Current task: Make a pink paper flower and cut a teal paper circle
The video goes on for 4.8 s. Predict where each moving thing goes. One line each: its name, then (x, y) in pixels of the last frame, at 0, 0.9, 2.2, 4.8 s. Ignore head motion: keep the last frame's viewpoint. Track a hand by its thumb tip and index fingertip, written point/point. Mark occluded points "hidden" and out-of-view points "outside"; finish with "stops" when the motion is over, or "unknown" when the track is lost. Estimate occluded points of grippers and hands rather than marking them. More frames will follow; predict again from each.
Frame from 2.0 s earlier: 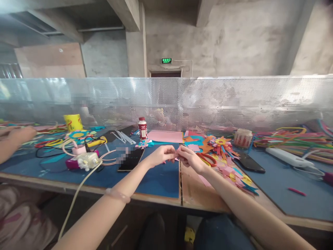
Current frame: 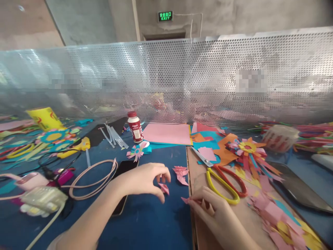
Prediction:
yellow hot glue gun: (77, 147) (77, 147) (77, 147) (186, 144)
folded pink paper petal: (163, 188) (180, 192) (169, 188) hidden
folded pink paper petal: (186, 201) (190, 192) (183, 201) (184, 202)
left hand: (169, 203)/(169, 187) (179, 190)/(181, 194) (169, 190)/(170, 179) (183, 183)/(175, 174)
right hand: (189, 202)/(188, 207) (194, 193)/(194, 200) (189, 201)/(185, 193) (201, 222)/(185, 190)

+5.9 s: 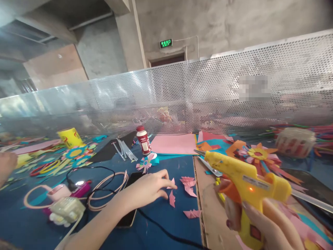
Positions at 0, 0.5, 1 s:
folded pink paper petal: (172, 199) (174, 197) (186, 213)
left hand: (167, 193)/(176, 191) (172, 198)/(173, 199) (177, 213)/(180, 218)

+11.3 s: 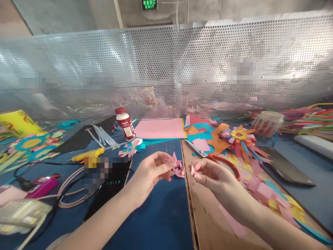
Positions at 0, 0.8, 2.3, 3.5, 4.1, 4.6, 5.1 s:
folded pink paper petal: (173, 160) (184, 175) (184, 175) (186, 181) (185, 177) (186, 180) (188, 197)
folded pink paper petal: (193, 171) (187, 181) (190, 176) (191, 183) (188, 178) (190, 181) (194, 197)
left hand: (174, 163)/(171, 162) (186, 178)/(180, 174) (183, 175)/(177, 168) (187, 181)/(178, 169) (184, 178)/(177, 167) (185, 182)/(183, 172) (180, 195)/(189, 190)
right hand: (193, 174)/(193, 176) (188, 181)/(189, 181) (194, 175)/(197, 174) (193, 179)/(202, 175) (190, 178)/(191, 177) (195, 184)/(194, 187) (204, 204)/(197, 197)

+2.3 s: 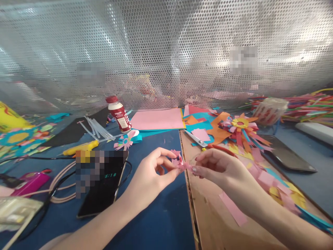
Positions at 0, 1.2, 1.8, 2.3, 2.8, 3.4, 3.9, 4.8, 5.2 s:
folded pink paper petal: (183, 167) (186, 173) (184, 169) (185, 172) (188, 190) (189, 191) (194, 199) (184, 181) (183, 178)
folded pink paper petal: (189, 167) (191, 174) (188, 170) (190, 172) (194, 190) (195, 191) (202, 199) (194, 181) (193, 178)
left hand: (182, 167)/(176, 160) (187, 173)/(176, 161) (183, 170)/(176, 158) (184, 174)/(182, 164) (179, 188)/(189, 183) (179, 191)/(188, 182) (179, 195)/(194, 190) (184, 194)/(190, 182) (185, 183)/(185, 186)
right hand: (195, 167)/(197, 165) (192, 171)/(202, 166) (190, 170)/(190, 168) (195, 176)/(194, 179) (204, 196)/(198, 190) (203, 199)/(197, 193) (196, 202)/(194, 189) (198, 185)/(196, 187) (194, 179)/(194, 185)

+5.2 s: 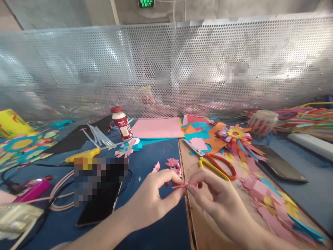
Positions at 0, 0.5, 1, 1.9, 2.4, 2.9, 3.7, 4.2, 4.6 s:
folded pink paper petal: (181, 185) (183, 181) (183, 181) (183, 188) (183, 210) (183, 206) (163, 179) (151, 164) (166, 190)
folded pink paper petal: (190, 185) (188, 181) (187, 181) (187, 188) (191, 203) (188, 199) (165, 169) (152, 153) (169, 177)
small folded pink paper piece: (157, 167) (157, 167) (157, 167) (157, 167) (157, 167) (157, 167) (154, 171) (166, 178) (174, 190)
left hand: (182, 190)/(183, 193) (183, 182)/(180, 192) (183, 182)/(179, 193) (184, 186)/(181, 188) (187, 208)/(184, 208) (185, 206)/(185, 203) outside (155, 158)/(154, 162) (170, 182)/(169, 185)
right hand: (191, 186)/(191, 192) (186, 183)/(183, 194) (186, 185)/(189, 202) (189, 188)/(197, 200) (197, 206)/(197, 212) (194, 200)/(195, 207) (153, 173)/(155, 171) (172, 175)/(171, 178) (183, 183)/(180, 192)

